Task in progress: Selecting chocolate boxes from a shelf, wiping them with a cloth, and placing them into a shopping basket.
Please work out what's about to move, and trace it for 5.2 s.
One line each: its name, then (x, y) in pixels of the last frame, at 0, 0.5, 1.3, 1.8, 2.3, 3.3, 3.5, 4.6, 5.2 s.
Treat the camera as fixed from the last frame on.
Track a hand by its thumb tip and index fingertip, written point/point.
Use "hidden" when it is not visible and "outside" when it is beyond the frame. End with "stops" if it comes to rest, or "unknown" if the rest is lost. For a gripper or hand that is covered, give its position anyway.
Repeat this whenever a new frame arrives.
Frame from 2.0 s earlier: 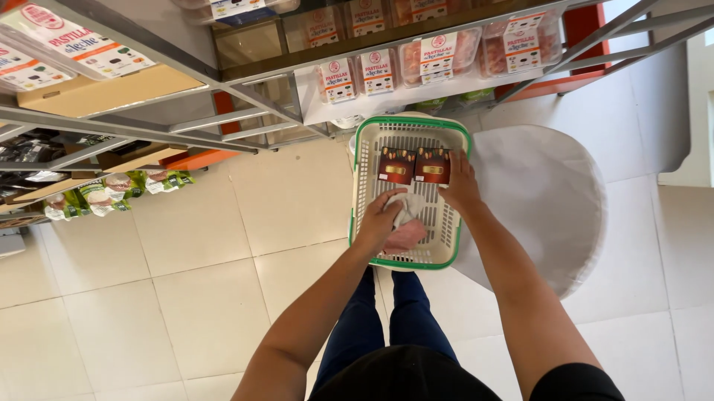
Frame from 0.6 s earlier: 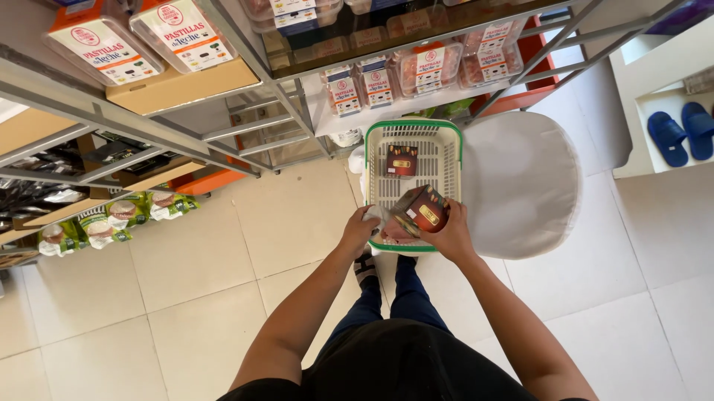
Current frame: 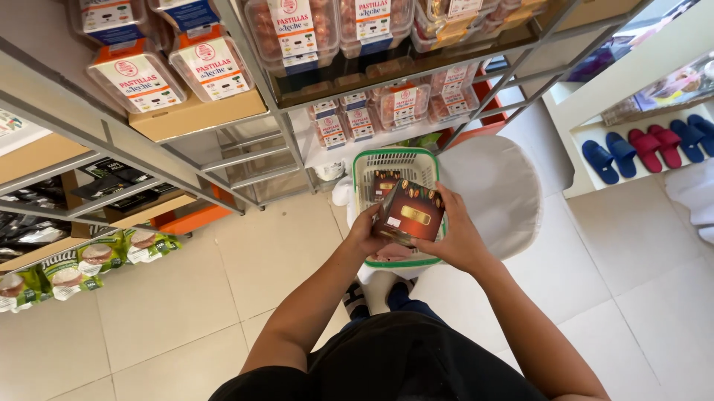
brown Tablea chocolate box: (409, 213) (440, 189) (479, 189) (483, 189) (491, 184) (512, 190) (527, 189) (527, 194) (515, 173)
white wiping cloth: (376, 232) (393, 208) (505, 158) (540, 198) (497, 211) (475, 179) (453, 190) (511, 155) (448, 166)
left hand: (380, 198)/(382, 212) (395, 180)/(395, 188) (489, 171)/(516, 156) (516, 197)/(554, 188) (477, 220)/(508, 215) (482, 182)/(484, 157) (454, 169)/(459, 167) (523, 162)/(532, 131) (455, 156)/(455, 150)
right hand: (413, 246)/(438, 184) (431, 232)/(458, 177) (461, 219)/(496, 168) (479, 218)/(503, 178) (494, 199)/(497, 173) (521, 224)/(515, 187) (530, 231)/(539, 177) (523, 235)/(559, 159) (538, 207)/(564, 152)

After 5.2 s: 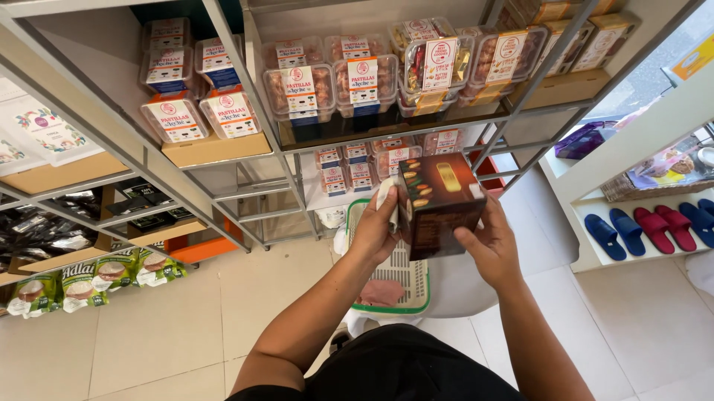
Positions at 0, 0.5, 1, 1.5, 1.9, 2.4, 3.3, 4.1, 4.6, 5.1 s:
brown Tablea chocolate box: (438, 205) (460, 212) (458, 226) (428, 191) (455, 199) (419, 220) (429, 207) (457, 124) outside outside
white wiping cloth: (388, 197) (403, 207) (409, 202) (383, 224) (385, 201) (357, 201) (371, 206) (388, 138) outside outside
left hand: (393, 189)/(396, 185) (408, 206)/(412, 197) (400, 196)/(411, 190) (375, 191)/(395, 195) (386, 208)/(393, 196) (358, 201)/(366, 190) (377, 206)/(379, 195) (355, 110)/(386, 123) outside outside
right hand: (453, 233)/(473, 189) (446, 241)/(495, 192) (449, 267)/(477, 208) (439, 230)/(477, 184) (437, 235)/(472, 195) (412, 270)/(428, 225) (418, 232)/(440, 193) (449, 155)/(458, 125) outside outside

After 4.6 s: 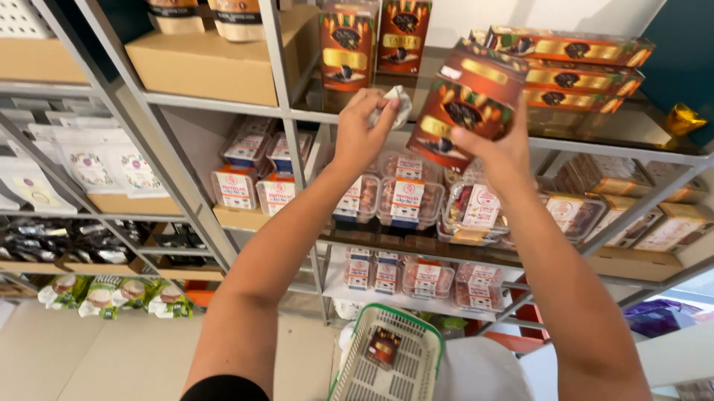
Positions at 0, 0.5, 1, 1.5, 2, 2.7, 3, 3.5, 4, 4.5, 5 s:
brown Tablea chocolate box: (466, 106) (425, 66) (418, 57) (411, 59) (405, 61) (405, 56) (404, 58) (401, 70) hidden hidden hidden
white wiping cloth: (394, 106) (377, 90) (377, 91) (375, 97) (374, 96) (374, 93) (376, 95) (382, 107) (386, 124) (397, 336) outside
left hand: (398, 106)/(393, 115) (383, 90)/(377, 97) (382, 88)/(376, 96) (379, 90)/(378, 91) (377, 86)/(376, 84) (379, 85)/(377, 77) (380, 85)/(377, 78) (383, 90)/(381, 95) (385, 121)/(389, 117) (398, 324)/(404, 315) (419, 399)/(421, 386)
right hand: (442, 136)/(503, 83) (423, 80)/(452, 43) (420, 74)/(448, 49) (417, 79)/(439, 47) (418, 84)/(432, 49) (421, 85)/(433, 47) (423, 83)/(432, 56) (429, 82)/(430, 73) (409, 185)/(406, 172) (420, 376)/(418, 370) outside/(421, 396)

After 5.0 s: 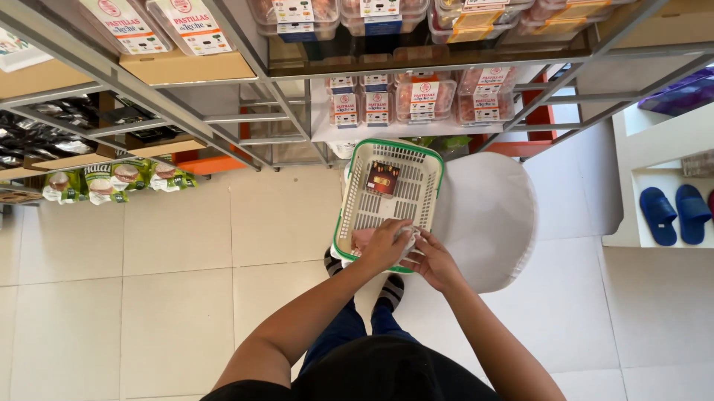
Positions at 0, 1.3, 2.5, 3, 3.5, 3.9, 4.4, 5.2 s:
brown Tablea chocolate box: (383, 178) (383, 178) (406, 221) (412, 206) (422, 226) (382, 233) (367, 225) (373, 211)
white wiping cloth: (409, 236) (351, 192) (371, 246) (377, 245) (353, 171) (396, 219) (361, 193) (305, 196)
left hand: (411, 233)/(412, 222) (358, 192)/(359, 184) (374, 200)/(390, 216) (375, 194)/(400, 212) (359, 165)/(361, 145) (378, 215)/(405, 217) (346, 196)/(370, 191) (304, 206)/(313, 170)
right hand: (419, 236)/(415, 228) (386, 199)/(396, 164) (409, 247)/(443, 188) (408, 260)/(457, 188) (408, 264)/(460, 207) (369, 264)/(421, 209) (349, 251)/(409, 209) (375, 239)/(391, 196)

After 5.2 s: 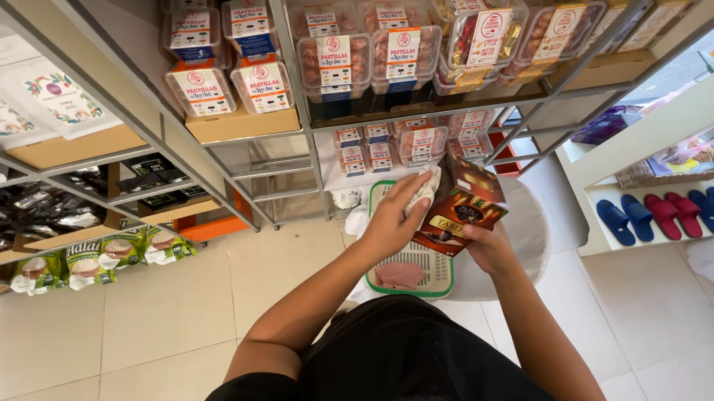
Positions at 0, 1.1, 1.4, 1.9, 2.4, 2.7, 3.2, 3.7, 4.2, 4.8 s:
brown Tablea chocolate box: (460, 207) (463, 185) (478, 206) (485, 210) (468, 190) (485, 201) (479, 213) (461, 190) (431, 209) (419, 213)
white wiping cloth: (424, 192) (402, 192) (422, 205) (425, 202) (406, 193) (426, 201) (424, 201) (399, 211) (367, 204) (367, 212)
left hand: (425, 199)/(429, 170) (414, 188)/(410, 177) (436, 210)/(435, 190) (423, 181)/(431, 177) (420, 186)/(418, 180) (438, 204)/(436, 190) (425, 184)/(433, 176) (401, 192)/(404, 190) (372, 186)/(375, 180) (377, 193)/(384, 182)
right hand: (462, 232)/(465, 198) (484, 208)/(516, 171) (476, 227)/(510, 179) (489, 247)/(511, 185) (462, 231)/(505, 182) (490, 226)/(513, 189) (494, 249)/(502, 200) (484, 218)/(502, 182) (426, 250)/(465, 187) (430, 247)/(444, 194)

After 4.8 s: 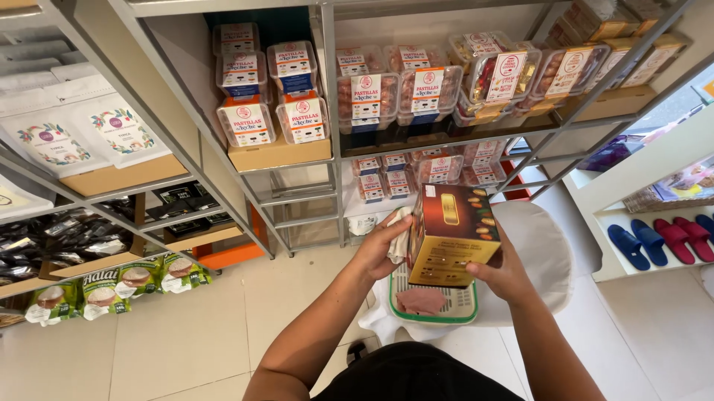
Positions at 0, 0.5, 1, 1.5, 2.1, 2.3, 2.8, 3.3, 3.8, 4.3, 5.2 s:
brown Tablea chocolate box: (452, 235) (451, 198) (510, 176) (517, 147) outside outside outside outside outside outside outside
white wiping cloth: (399, 235) (399, 211) (446, 198) (466, 156) outside hidden hidden hidden hidden hidden outside
left hand: (410, 216)/(414, 206) (412, 203)/(409, 197) (429, 184)/(443, 185) (452, 131)/(471, 138) outside outside outside outside outside outside outside
right hand: (465, 267)/(475, 217) (437, 224)/(491, 195) (504, 203)/(523, 169) (518, 173)/(526, 143) outside outside outside outside outside outside outside

